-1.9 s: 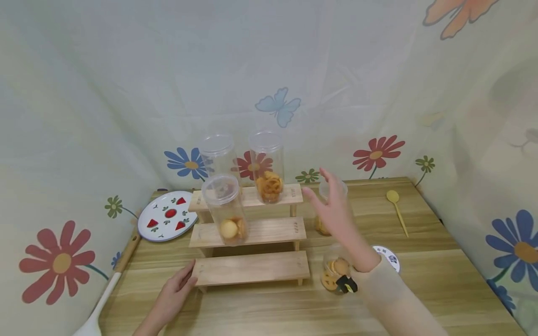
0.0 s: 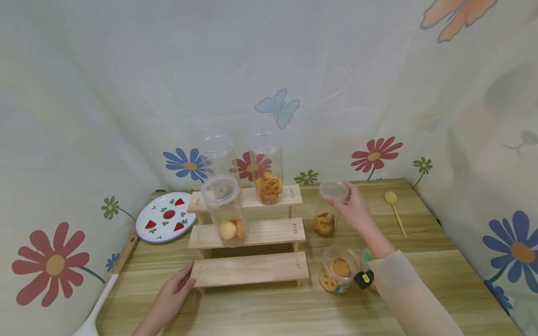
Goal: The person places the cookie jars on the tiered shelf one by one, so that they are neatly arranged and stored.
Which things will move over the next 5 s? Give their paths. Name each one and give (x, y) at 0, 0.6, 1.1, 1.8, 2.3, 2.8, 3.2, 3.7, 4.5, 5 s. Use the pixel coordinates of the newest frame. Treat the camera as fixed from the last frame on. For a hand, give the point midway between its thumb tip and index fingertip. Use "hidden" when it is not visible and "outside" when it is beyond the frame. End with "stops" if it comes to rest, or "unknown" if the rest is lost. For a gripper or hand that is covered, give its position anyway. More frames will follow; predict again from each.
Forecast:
tall clear jar of golden biscuits: (329, 209) (330, 206) (330, 203) (331, 201) (321, 204) (300, 206) (283, 206) (273, 207) stops
right hand: (328, 189) (329, 187) (330, 184) (334, 185) (322, 188) (301, 189) (284, 187) (272, 186) (270, 184) (278, 186)

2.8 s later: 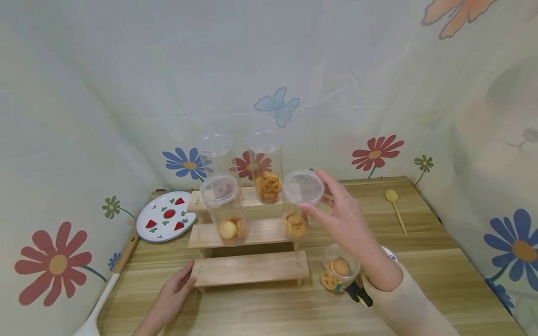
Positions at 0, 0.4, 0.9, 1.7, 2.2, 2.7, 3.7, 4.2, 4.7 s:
tall clear jar of golden biscuits: (299, 205) (282, 205) (273, 206) stops
right hand: (300, 188) (283, 187) (272, 185) (269, 184) (277, 185) (294, 202) (322, 233) (330, 244) (332, 249)

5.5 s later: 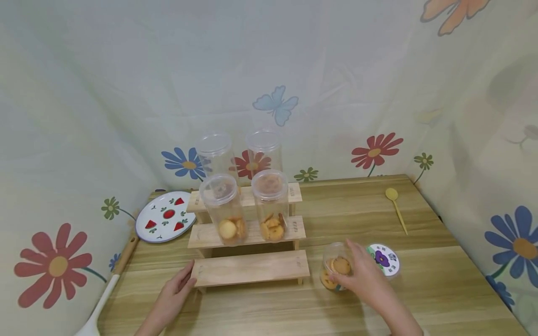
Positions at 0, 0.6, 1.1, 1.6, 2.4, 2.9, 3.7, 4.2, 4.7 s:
short cookie jar with clear lid: (338, 267) (338, 263) (338, 257) (333, 261) (297, 267) (274, 269) (237, 268) (227, 266) (224, 265)
right hand: (331, 253) (332, 249) (332, 247) (326, 252) (287, 260) (263, 263) (229, 262) (219, 261) (215, 260)

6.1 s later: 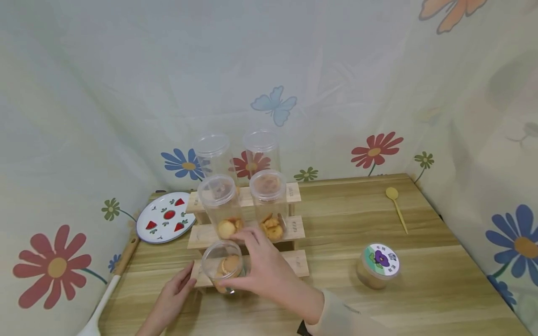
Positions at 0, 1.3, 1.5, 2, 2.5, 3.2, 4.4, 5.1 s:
short jar with purple flower lid: (377, 266) (377, 266) (377, 266) (377, 266) (375, 267) (371, 266) (335, 257) (300, 267)
right hand: (221, 258) (324, 239) (337, 237) (368, 245) (373, 259) (368, 258) (328, 250) (295, 258)

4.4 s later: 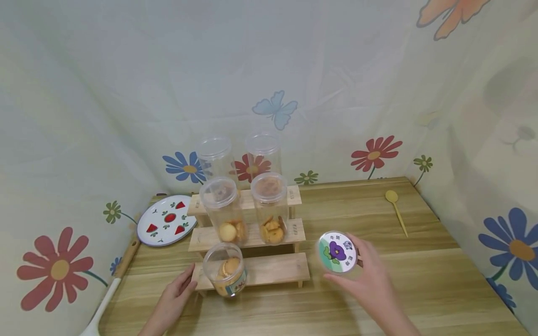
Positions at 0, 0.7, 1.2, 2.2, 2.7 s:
short jar with purple flower lid: (336, 254) (302, 264) (284, 270) (275, 265) (274, 264)
right hand: (328, 252) (296, 259) (279, 265) (272, 260) (273, 262)

